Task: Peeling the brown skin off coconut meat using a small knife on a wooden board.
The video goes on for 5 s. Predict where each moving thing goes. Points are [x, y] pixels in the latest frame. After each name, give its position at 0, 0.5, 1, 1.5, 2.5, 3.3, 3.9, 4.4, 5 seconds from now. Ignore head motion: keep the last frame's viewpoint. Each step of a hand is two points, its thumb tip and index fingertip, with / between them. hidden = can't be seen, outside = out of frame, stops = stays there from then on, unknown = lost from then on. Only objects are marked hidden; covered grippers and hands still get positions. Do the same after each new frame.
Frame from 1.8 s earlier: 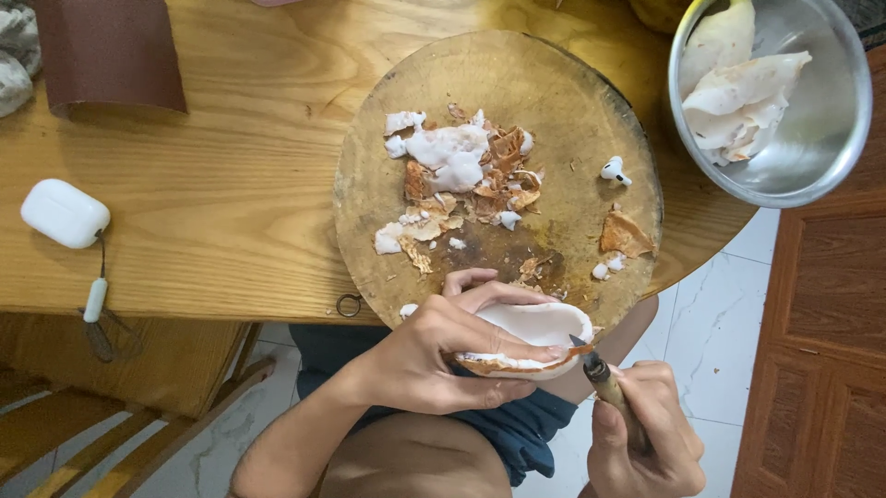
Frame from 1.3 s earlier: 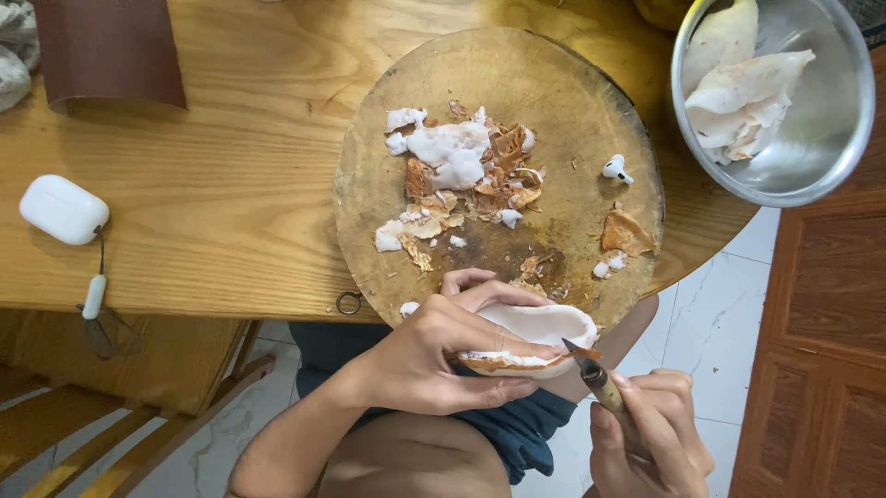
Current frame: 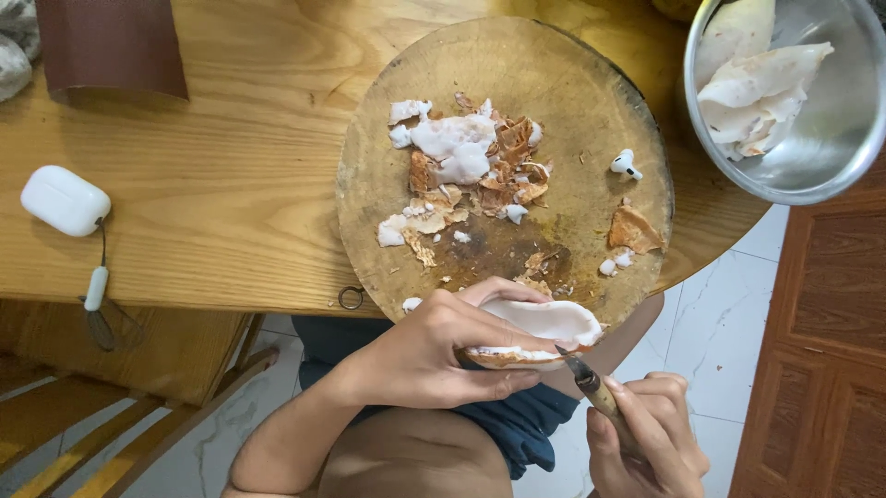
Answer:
curved piece of coconut meat with brown skin: [537, 332] [544, 331] [546, 323] [549, 318] [551, 310] [548, 308] [552, 318] [549, 325] [549, 332]
small knife with wooden handle: [597, 391] [591, 385] [587, 377] [584, 378] [575, 372] [562, 374] [564, 383] [562, 389] [560, 399]
left hand: [531, 382]/[560, 348] [542, 381]/[564, 348] [539, 368]/[556, 336] [539, 361]/[562, 332] [535, 354]/[570, 318] [535, 356]/[567, 325] [536, 367]/[575, 334] [536, 375]/[574, 349] [533, 384]/[570, 353]
right hand: [597, 410]/[615, 383] [585, 403]/[604, 377] [581, 394]/[599, 369] [579, 396]/[593, 369] [571, 390]/[584, 361] [555, 395]/[574, 365] [559, 400]/[576, 371] [557, 408]/[575, 380] [554, 414]/[570, 384]

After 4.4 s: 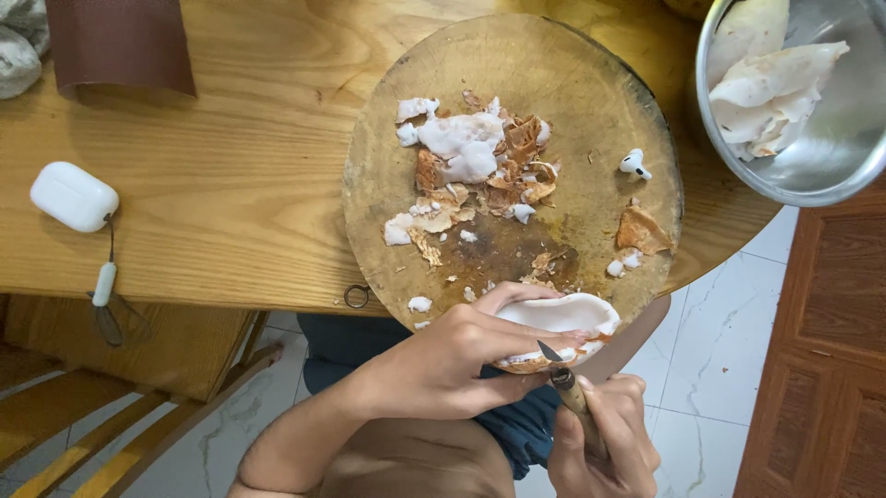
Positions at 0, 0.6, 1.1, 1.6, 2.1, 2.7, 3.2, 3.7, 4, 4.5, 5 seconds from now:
curved piece of coconut meat with brown skin: [558, 326] [557, 334] [553, 338] [546, 338] [547, 343] [546, 343] [548, 341] [555, 307] [565, 263] [561, 296] [562, 311]
small knife with wooden handle: [569, 391] [568, 402] [567, 403] [564, 399] [564, 400] [561, 399] [573, 392] [599, 340] [609, 284] [599, 355] [596, 371]
left hand: [544, 377]/[583, 352] [541, 386]/[578, 355] [539, 391]/[569, 363] [542, 382]/[543, 379] [538, 389]/[532, 380] [537, 388]/[534, 375] [543, 390]/[505, 373] [552, 364]/[542, 326] [541, 313]/[549, 281] [516, 325]/[538, 323] [515, 335]/[534, 336]
right hand: [564, 410]/[583, 383] [561, 416]/[577, 386] [561, 419]/[577, 391] [560, 414]/[576, 386] [556, 413]/[575, 385] [554, 410]/[568, 385] [566, 410]/[578, 379] [599, 359]/[609, 332] [606, 308]/[619, 285] [595, 369]/[615, 342] [597, 385]/[609, 358]

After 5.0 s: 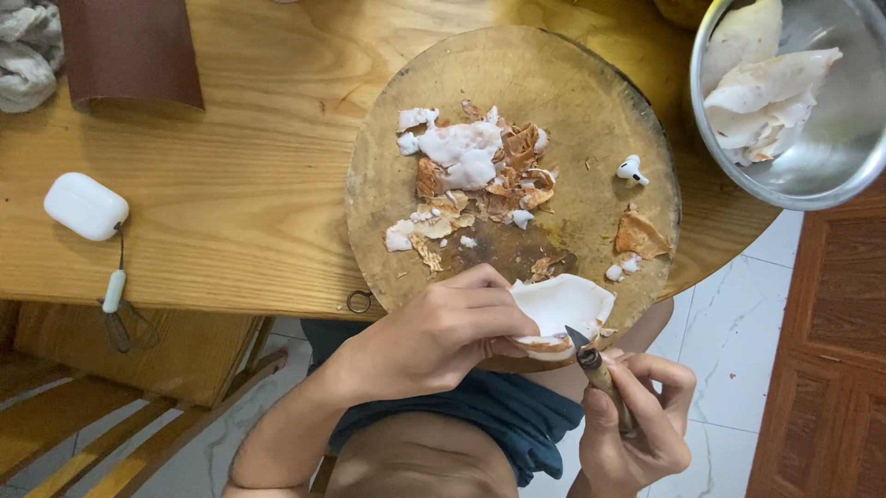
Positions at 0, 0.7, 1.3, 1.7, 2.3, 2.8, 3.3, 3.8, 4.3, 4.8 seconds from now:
left hand: [515, 338]/[533, 339] [518, 343]/[536, 340] [517, 340]/[532, 338] [517, 340]/[535, 335] [511, 336]/[535, 339] [505, 335]/[535, 338] [501, 337]/[535, 340] [501, 337]/[530, 343] [502, 336]/[533, 337] [495, 331]/[534, 336]

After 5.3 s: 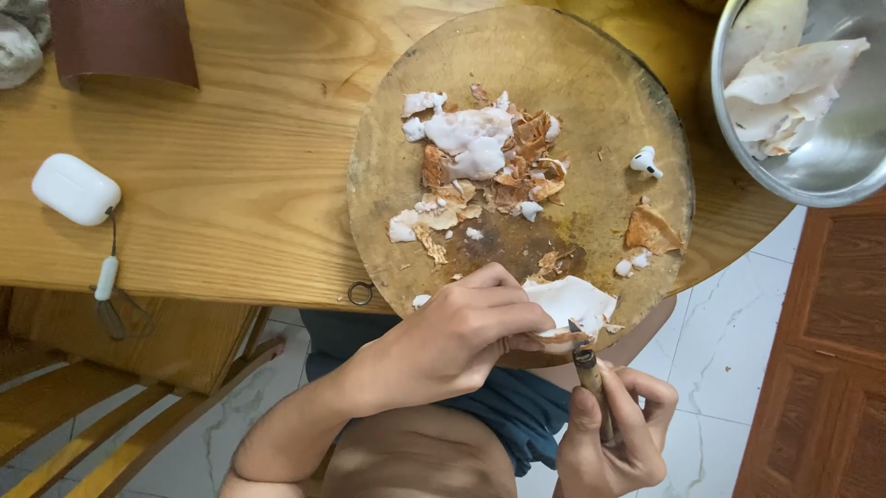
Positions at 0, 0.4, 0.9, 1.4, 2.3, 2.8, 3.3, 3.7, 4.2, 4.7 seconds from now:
right hand: [586, 386]/[603, 364] [584, 388]/[600, 365] [580, 390]/[596, 363] [581, 390]/[596, 365] [581, 397]/[604, 375] [576, 396]/[597, 373] [575, 400]/[599, 375] [582, 396]/[604, 372] [578, 399]/[597, 375] [572, 402]/[595, 378]

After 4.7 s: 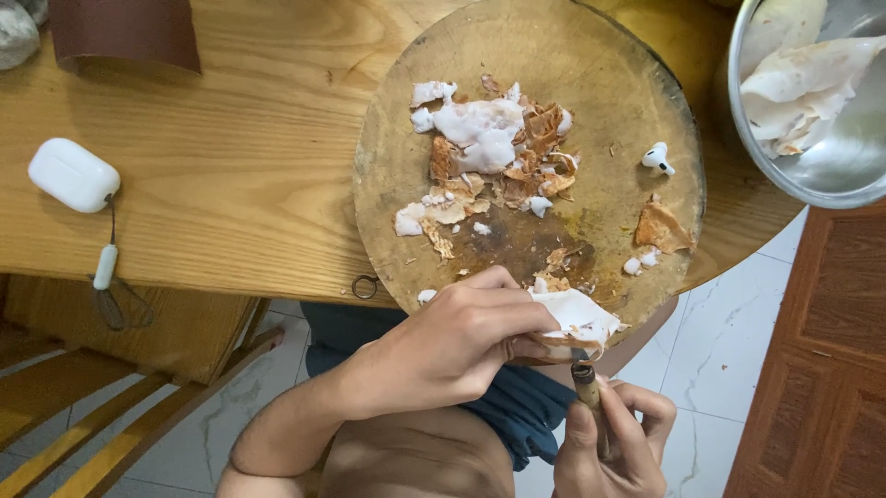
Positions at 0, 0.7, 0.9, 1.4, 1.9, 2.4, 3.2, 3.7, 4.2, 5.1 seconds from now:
curved piece of coconut meat with brown skin: [574, 322] [570, 322] [570, 323] [564, 326] [565, 336] [563, 337] [555, 329] stops
left hand: [495, 334]/[548, 341] [531, 338]/[543, 348] [512, 333]/[542, 345] [510, 336]/[532, 353] [502, 350]/[530, 362] [507, 346]/[535, 365] [532, 365]/[543, 354] [539, 366]/[537, 366] [512, 345]/[530, 360] [521, 351]/[529, 362]

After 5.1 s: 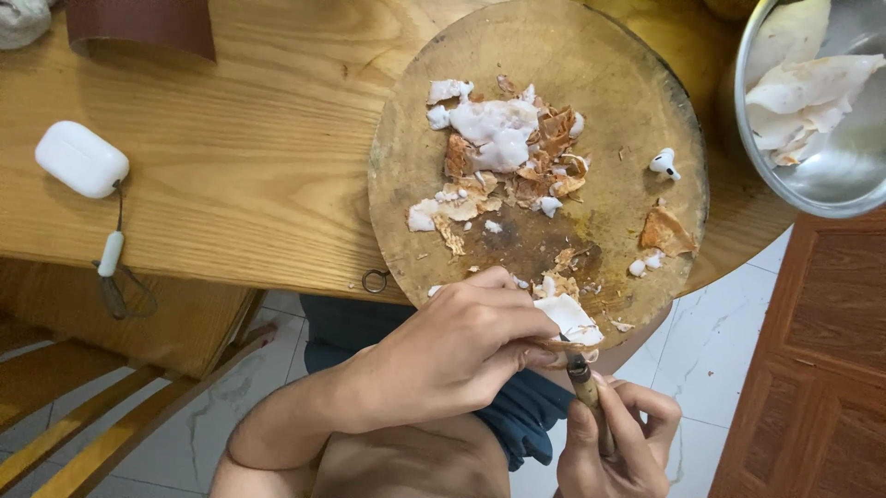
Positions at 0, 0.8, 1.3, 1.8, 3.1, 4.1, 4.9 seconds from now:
curved piece of coconut meat with brown skin: [568, 325] [569, 326] [571, 332] [574, 342] [582, 348] [580, 343] [525, 289]
small knife with wooden handle: [584, 387] [581, 385] [583, 389] [586, 393] [584, 396] [701, 399] [569, 348]
left hand: [538, 345]/[545, 356] [547, 354]/[544, 356] [532, 348]/[592, 259] [538, 354]/[604, 267] [529, 347]/[621, 267] [535, 360]/[587, 316] [495, 329]/[504, 294]
right hand: [581, 400]/[600, 376] [579, 401]/[599, 377] [580, 402]/[598, 381] [584, 408]/[604, 388] [582, 406]/[603, 387] [700, 414]/[674, 402] [575, 362]/[582, 340]

